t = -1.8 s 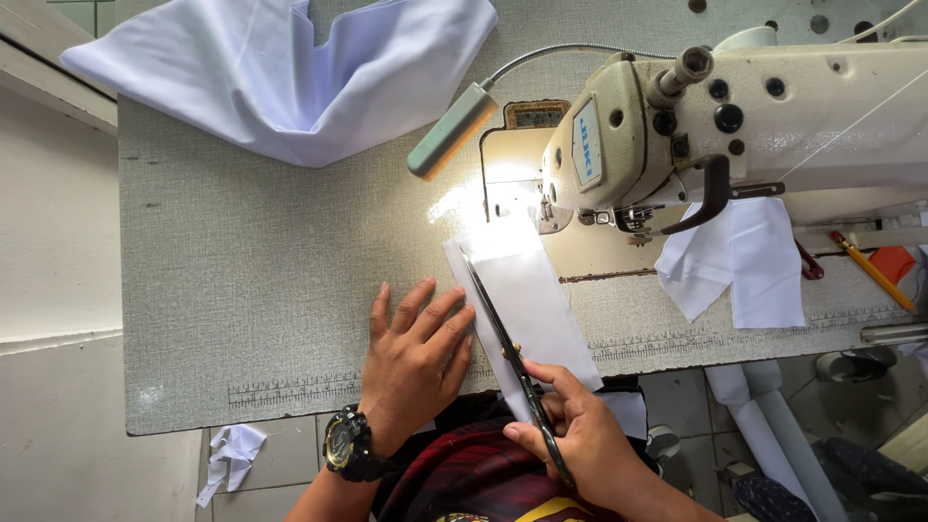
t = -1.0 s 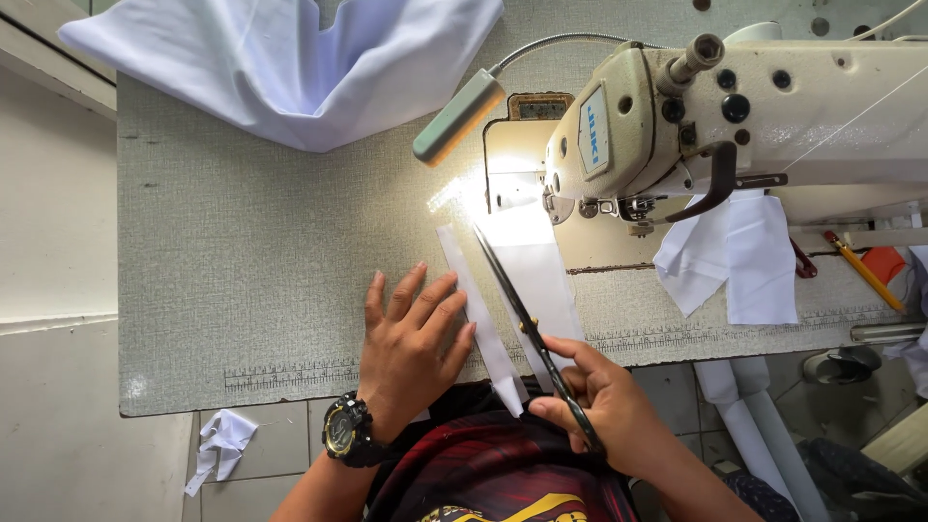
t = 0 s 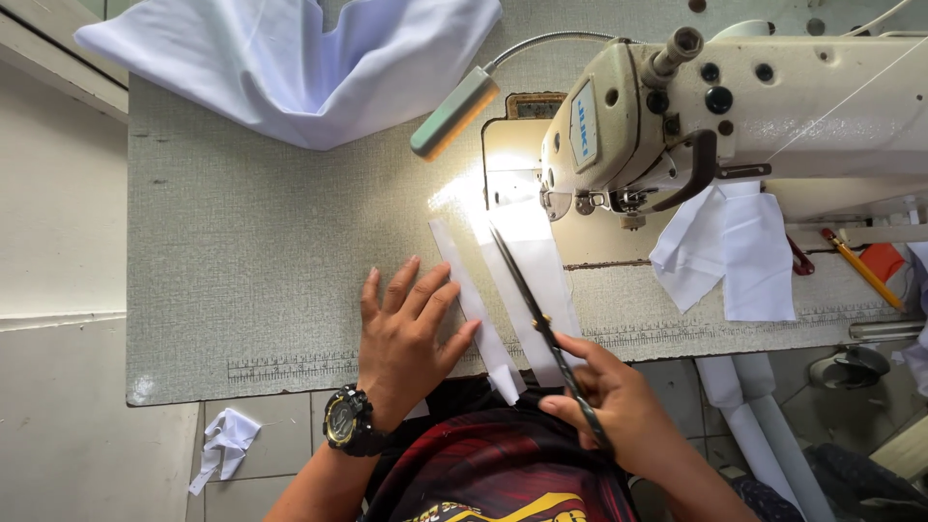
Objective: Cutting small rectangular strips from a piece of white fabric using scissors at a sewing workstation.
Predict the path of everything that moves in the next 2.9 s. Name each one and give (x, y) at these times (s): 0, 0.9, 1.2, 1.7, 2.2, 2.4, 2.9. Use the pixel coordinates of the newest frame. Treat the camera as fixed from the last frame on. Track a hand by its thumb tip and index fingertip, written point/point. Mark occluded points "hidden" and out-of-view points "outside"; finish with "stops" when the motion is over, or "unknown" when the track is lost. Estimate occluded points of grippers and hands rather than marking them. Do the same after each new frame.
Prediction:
black tailor's scissors: (542, 325) (659, 347) (649, 302) (645, 241) (653, 254) stops
long narrow white fabric strip: (473, 307) (414, 232) (382, 249) (397, 313) (525, 342) (572, 404) (566, 379)
wide white fabric rectangle: (534, 287) (444, 395) hidden hidden hidden hidden hidden
left hand: (475, 319)/(456, 290) (400, 279)/(402, 248) (373, 270)/(371, 257) (421, 329)/(426, 318) (524, 367)/(529, 373) (562, 402)/(568, 383) (555, 388)/(549, 373)
right hand: (545, 406)/(550, 334) (662, 430)/(665, 358) (629, 372)/(657, 309) (597, 341)/(626, 288) (582, 372)/(570, 365) (578, 410)/(570, 406) (576, 397)/(573, 364)

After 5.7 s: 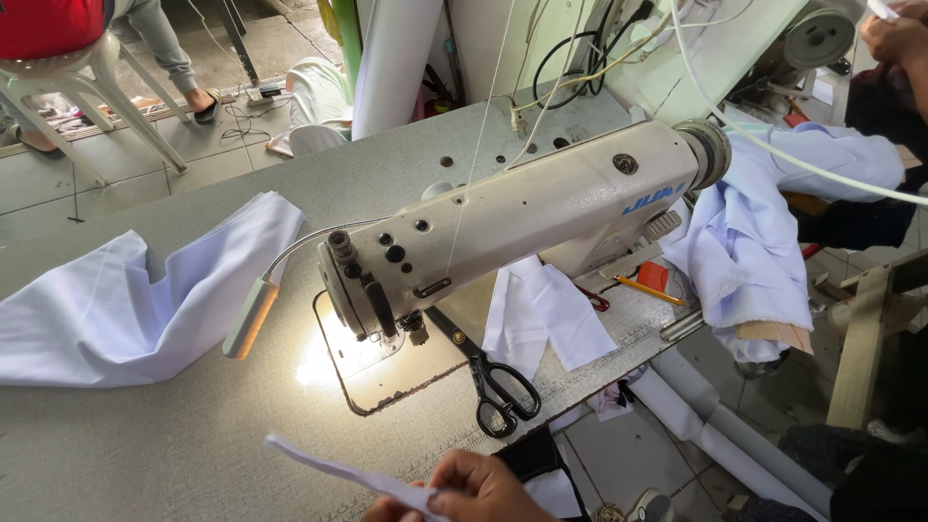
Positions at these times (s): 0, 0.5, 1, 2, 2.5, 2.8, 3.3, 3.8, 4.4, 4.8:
black tailor's scissors: (470, 349) (470, 349) (470, 349) (488, 400) (453, 485) (434, 496) (433, 494) (429, 502) stops
long narrow white fabric strip: (362, 479) (393, 444) (372, 436) (327, 418) (324, 418) stops
left hand: (397, 499)/(402, 497) (402, 500)/(370, 481) unknown
right hand: (432, 500)/(435, 489) outside (455, 451)/(459, 442) (505, 480)/(504, 416) outside/(472, 478) outside/(456, 489) outside/(450, 493) stops

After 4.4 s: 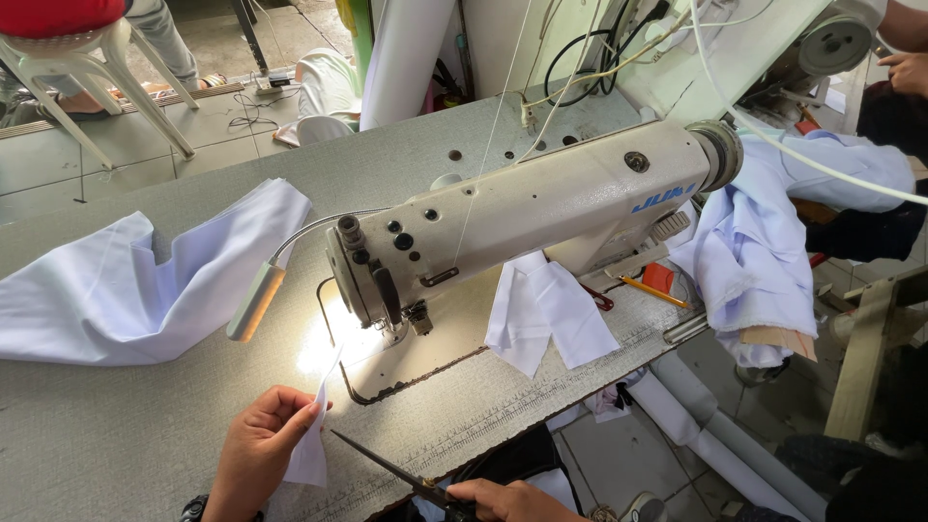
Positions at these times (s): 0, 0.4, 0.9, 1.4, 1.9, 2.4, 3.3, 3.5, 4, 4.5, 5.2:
black tailor's scissors: (426, 490) (426, 490) (421, 488) (436, 470) (420, 479) (411, 474) (415, 466) (418, 468) (428, 465) (428, 476) (421, 489)
long narrow white fabric strip: (319, 402) (320, 402) (319, 401) (315, 400) (315, 400) (316, 401) (327, 399) (326, 397) (270, 424) (267, 419) (249, 422)
left hand: (316, 407)/(319, 414) (317, 408)/(319, 414) (317, 406)/(317, 416) (314, 407)/(304, 417) (320, 410)/(306, 419) (321, 411)/(309, 415) (325, 413)/(319, 419) (319, 412)/(314, 414) (285, 442)/(288, 411) (285, 436)/(281, 406) (262, 436)/(261, 409)

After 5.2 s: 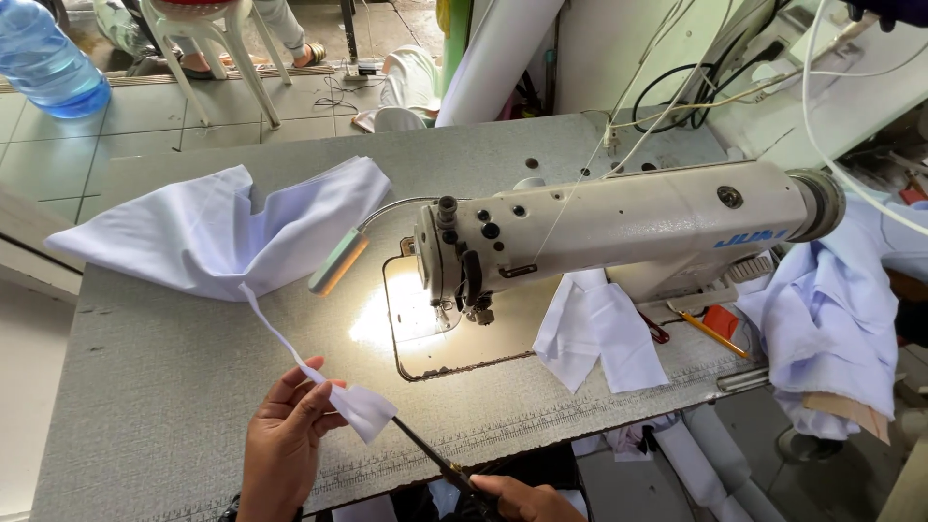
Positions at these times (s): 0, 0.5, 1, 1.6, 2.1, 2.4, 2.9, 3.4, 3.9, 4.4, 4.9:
black tailor's scissors: (452, 473) (452, 477) (450, 479) (463, 476) (469, 477) (463, 477) (465, 477) (476, 468) (465, 459) stops
long narrow white fabric strip: (310, 371) (309, 370) (303, 370) (295, 360) (316, 344) (319, 354) (312, 341) (303, 333) (325, 337) (330, 336) (344, 343)
left hand: (321, 387)/(322, 363) (319, 385)/(322, 361) (312, 384)/(320, 367) (306, 374)/(319, 361) (326, 363)/(338, 344) (322, 367)/(332, 349) (321, 359)/(323, 344) (320, 355)/(324, 340) (349, 367)/(355, 354) (356, 368)/(356, 359) (362, 368)/(363, 362)
right hand: (488, 520)/(472, 477) outside/(467, 480) outside/(470, 481) outside/(483, 472) outside/(486, 470) outside/(483, 472) outside/(485, 470) outside/(495, 464) outside/(485, 453) outside/(486, 458) outside/(486, 459)

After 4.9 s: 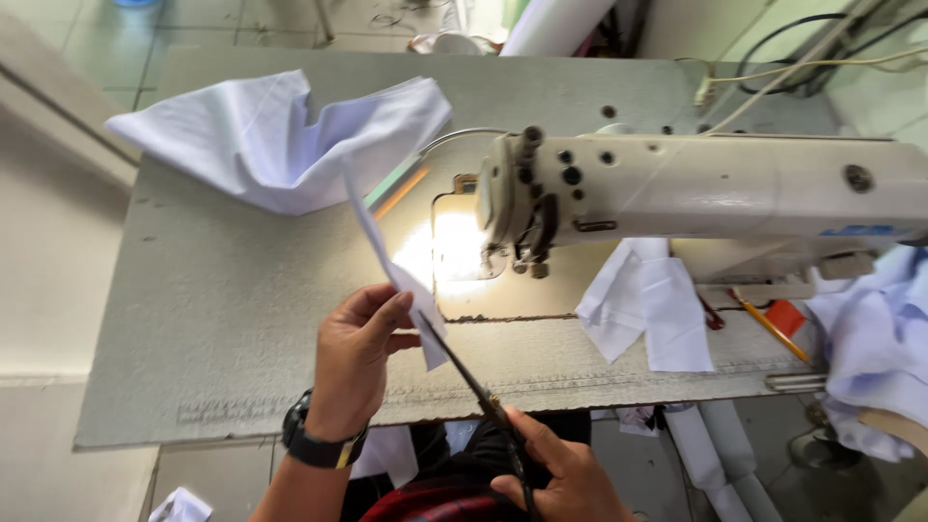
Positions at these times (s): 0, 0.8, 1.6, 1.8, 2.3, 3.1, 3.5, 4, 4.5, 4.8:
black tailor's scissors: (490, 405) (495, 404) (493, 402) (494, 407) (489, 408) (492, 416) (500, 412) (493, 422) (525, 395) (560, 363)
long narrow white fabric strip: (392, 271) (380, 272) (354, 295) (344, 306) (354, 323) (349, 301) (357, 296) (351, 309) (349, 326) (350, 357)
left hand: (407, 299)/(408, 293) (412, 310)/(418, 294) (403, 324)/(404, 299) (404, 330)/(396, 304) (425, 335)/(426, 331) (404, 329)/(396, 301) (403, 330)/(405, 316) (413, 341)/(407, 315) (404, 332)/(406, 332) (405, 350)/(423, 332)
right hand: (500, 481)/(513, 408) (516, 506)/(506, 427) (504, 486)/(491, 428) (506, 489)/(489, 431) (511, 476)/(497, 426) (507, 503)/(509, 425) (515, 498)/(525, 417) (525, 513)/(505, 438) (533, 481)/(538, 414) (546, 433)/(565, 365)

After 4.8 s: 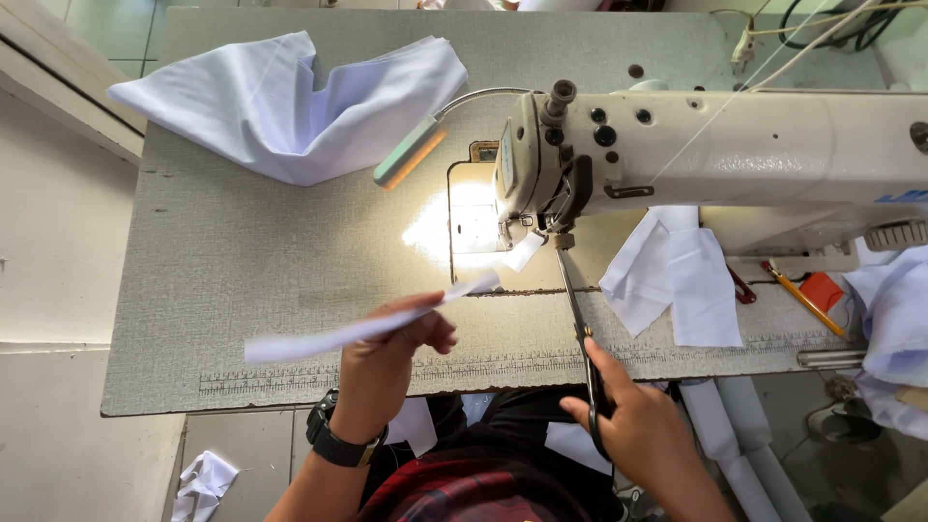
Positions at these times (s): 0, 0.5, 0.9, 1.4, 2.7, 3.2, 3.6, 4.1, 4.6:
black tailor's scissors: (584, 336) (640, 275) stops
long narrow white fabric strip: (370, 329) (498, 421) (528, 379) (446, 385) (501, 334) (498, 338) (505, 333) (514, 333) (482, 345)
small white fabric rectangle: (523, 251) (396, 333) stops
left hand: (426, 322)/(443, 304) (486, 412)/(526, 382) (494, 393)/(507, 391) (450, 368)/(457, 372) (474, 347)/(482, 351) (485, 342)/(494, 351) (498, 328)/(496, 343) (509, 332)/(515, 340) (497, 338)/(495, 354)
right hand: (567, 407)/(587, 338) (532, 361)/(526, 361) (501, 373)/(511, 383) (534, 287)/(550, 258) (487, 333)/(496, 338) (496, 330)/(500, 335) (514, 320)/(514, 319) (522, 322)/(518, 319) (591, 323)/(586, 309)

